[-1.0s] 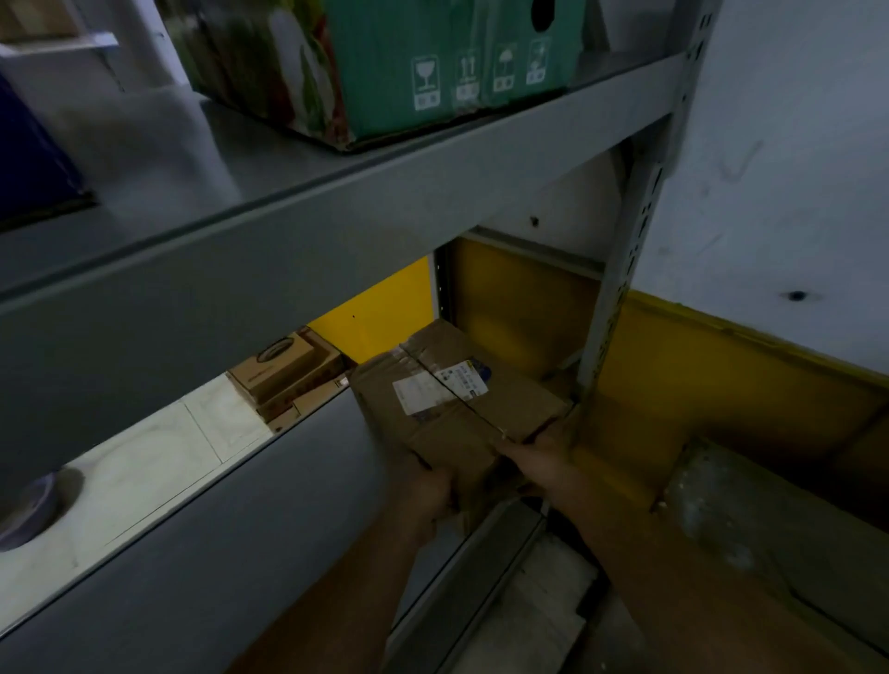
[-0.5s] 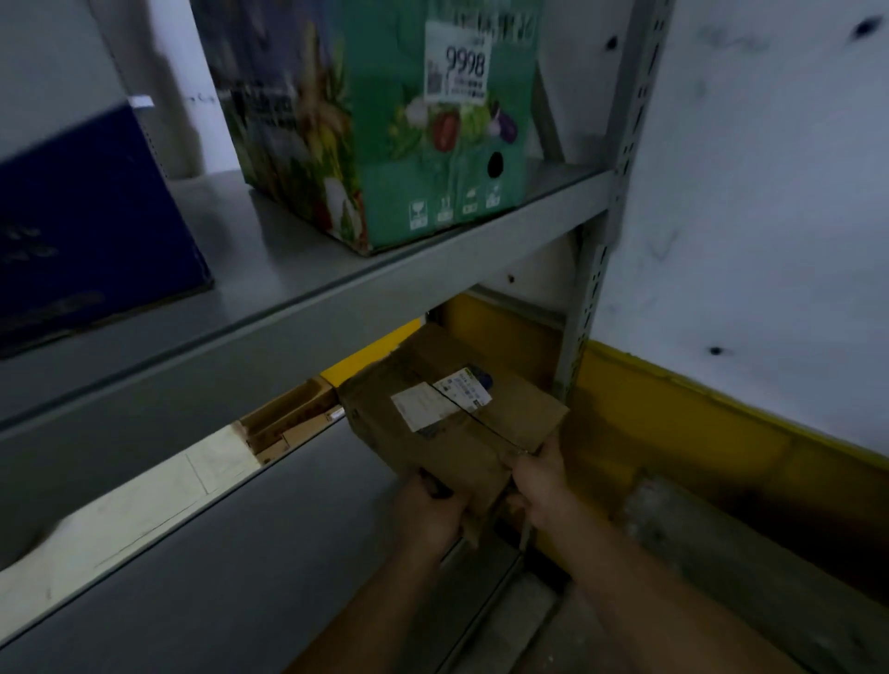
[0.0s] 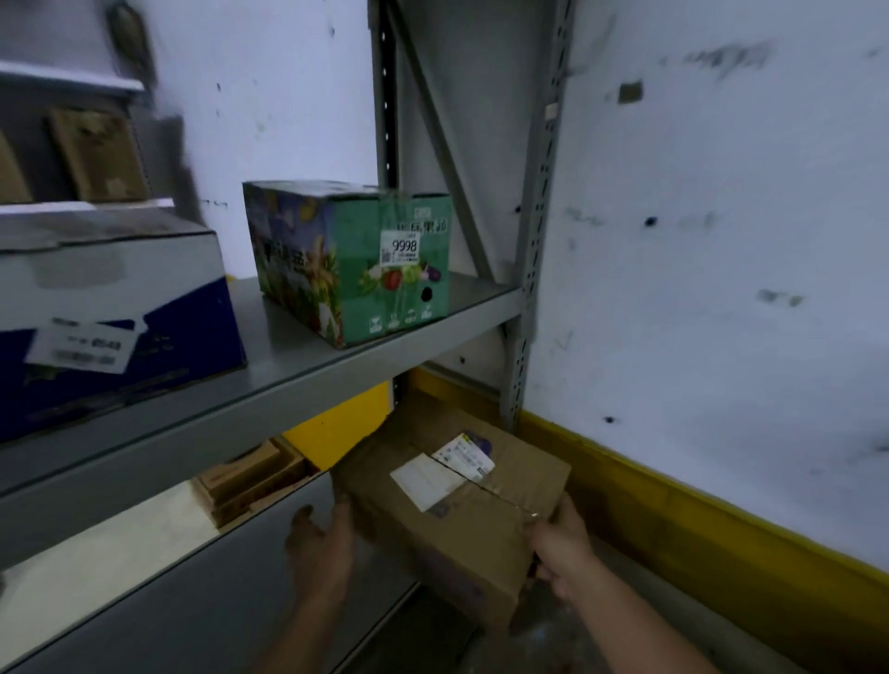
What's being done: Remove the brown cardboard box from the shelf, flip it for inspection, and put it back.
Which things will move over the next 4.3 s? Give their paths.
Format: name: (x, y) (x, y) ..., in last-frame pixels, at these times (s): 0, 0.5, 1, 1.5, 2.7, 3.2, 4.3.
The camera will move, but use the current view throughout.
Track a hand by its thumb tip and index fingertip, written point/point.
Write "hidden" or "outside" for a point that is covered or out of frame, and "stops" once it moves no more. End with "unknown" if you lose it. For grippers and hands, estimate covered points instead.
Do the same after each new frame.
brown cardboard box with white labels: (453, 503) (509, 561) (582, 520) (646, 481) (602, 508) (612, 509) (589, 488)
left hand: (344, 492)/(317, 496) (392, 505)/(387, 501) (459, 475)/(439, 464) (495, 429)/(480, 423) (415, 421)/(437, 469) (427, 392)/(471, 418) (481, 460)/(497, 465)
right hand: (509, 505)/(538, 479) (607, 547)/(634, 509) (735, 480)/(734, 470) outside/(764, 431) (825, 444)/(765, 435) (778, 451)/(735, 436) (724, 438)/(750, 422)

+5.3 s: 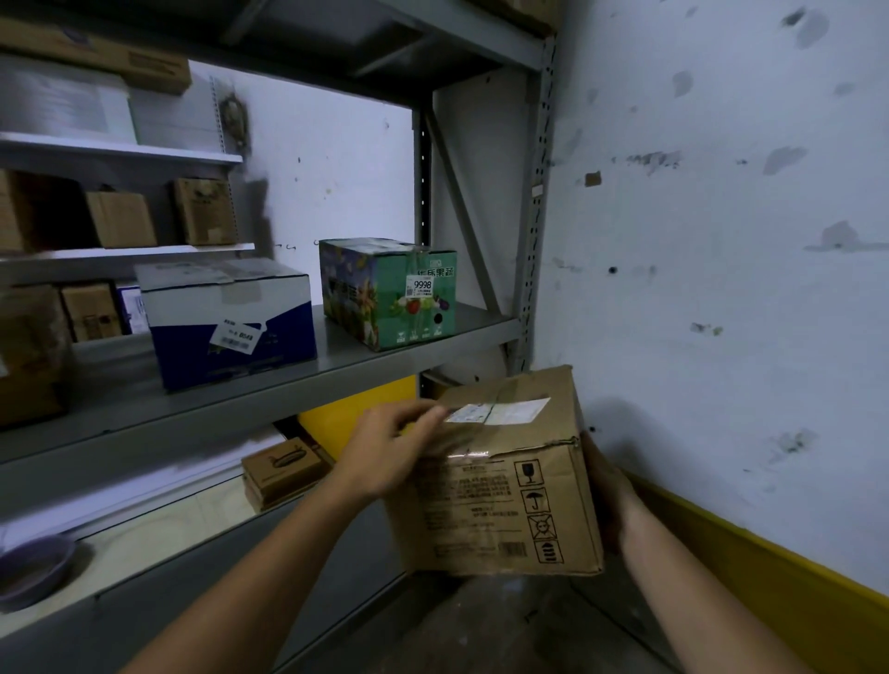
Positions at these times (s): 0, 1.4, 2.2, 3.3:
brown cardboard box with white labels: (493, 475) (352, 498) (292, 521) (293, 545)
left hand: (440, 408)/(446, 403) (307, 504)/(307, 509) (268, 556)/(274, 548) (271, 580)/(270, 575)
right hand: (567, 420)/(549, 457) (405, 475)/(416, 462) (355, 510)/(354, 503) (351, 536)/(351, 527)

